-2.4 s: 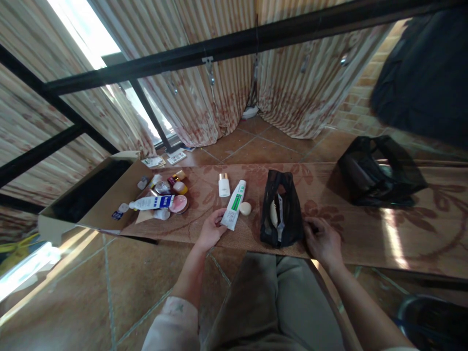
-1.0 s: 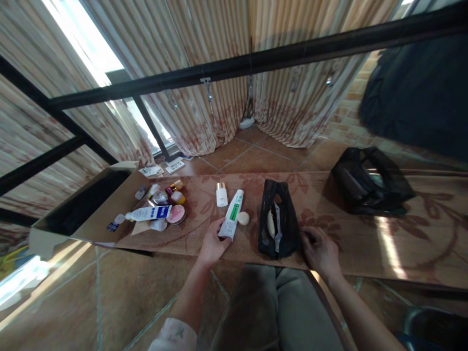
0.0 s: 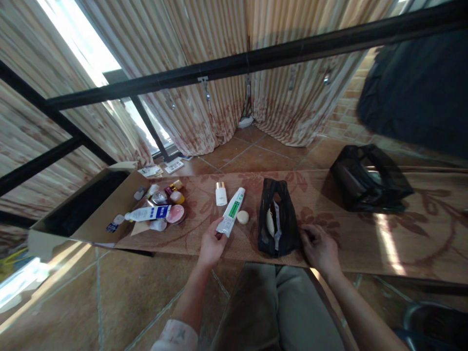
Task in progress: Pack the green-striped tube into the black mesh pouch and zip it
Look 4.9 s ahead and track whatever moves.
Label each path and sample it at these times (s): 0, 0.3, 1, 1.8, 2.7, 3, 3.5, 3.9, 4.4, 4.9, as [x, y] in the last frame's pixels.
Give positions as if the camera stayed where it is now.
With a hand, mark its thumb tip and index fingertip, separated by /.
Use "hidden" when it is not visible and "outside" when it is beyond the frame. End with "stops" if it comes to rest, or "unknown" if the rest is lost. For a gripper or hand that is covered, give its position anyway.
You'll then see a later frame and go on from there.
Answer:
white toothpaste tube with green stripe: [232, 212] [232, 212] [230, 213] [231, 213] [233, 211] [235, 209] [234, 207] [221, 208] [225, 211] [226, 210]
left hand: [226, 235]/[224, 218] [225, 235]/[224, 219] [222, 233]/[223, 220] [221, 231]/[221, 220] [228, 229]/[222, 221] [237, 231]/[228, 218] [236, 225]/[226, 216] [219, 218]/[223, 226] [221, 218]/[225, 225] [226, 223]/[226, 222]

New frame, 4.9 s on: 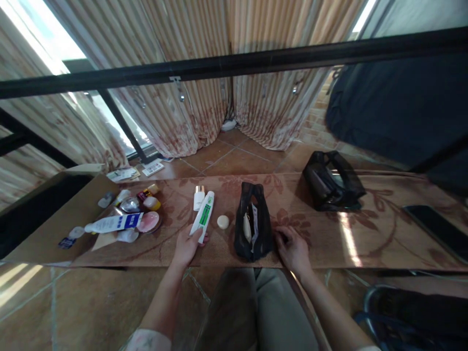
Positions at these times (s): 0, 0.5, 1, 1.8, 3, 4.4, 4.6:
left hand: [204, 229]/[204, 228] [204, 224]/[205, 229] [203, 224]/[204, 228] [200, 224]/[204, 229] [208, 235]/[207, 230] [210, 246]/[208, 227] [209, 246]/[209, 231]

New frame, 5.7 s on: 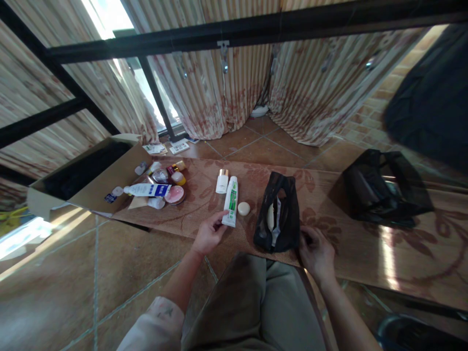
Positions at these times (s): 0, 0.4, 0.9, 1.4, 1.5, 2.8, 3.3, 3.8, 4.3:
left hand: [228, 227]/[230, 213] [227, 226]/[229, 212] [224, 225]/[228, 212] [220, 222]/[225, 211] [220, 222]/[225, 211] [218, 215]/[218, 213] [219, 214]/[218, 212] [220, 219]/[224, 212] [219, 216]/[223, 210]

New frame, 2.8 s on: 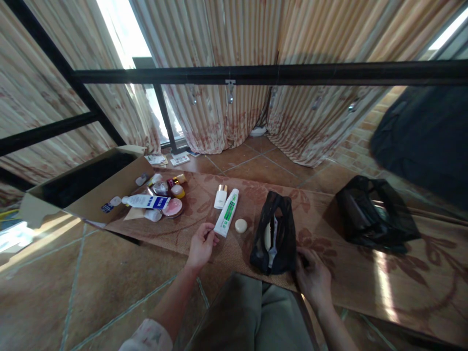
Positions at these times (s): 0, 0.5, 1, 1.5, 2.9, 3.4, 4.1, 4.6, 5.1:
left hand: [216, 231]/[215, 229] [217, 231]/[216, 228] [217, 236]/[222, 228] [217, 232]/[221, 227] [220, 233]/[221, 228] [220, 233]/[221, 227] [218, 234]/[221, 226] [222, 230]/[220, 235] [222, 232]/[217, 243]

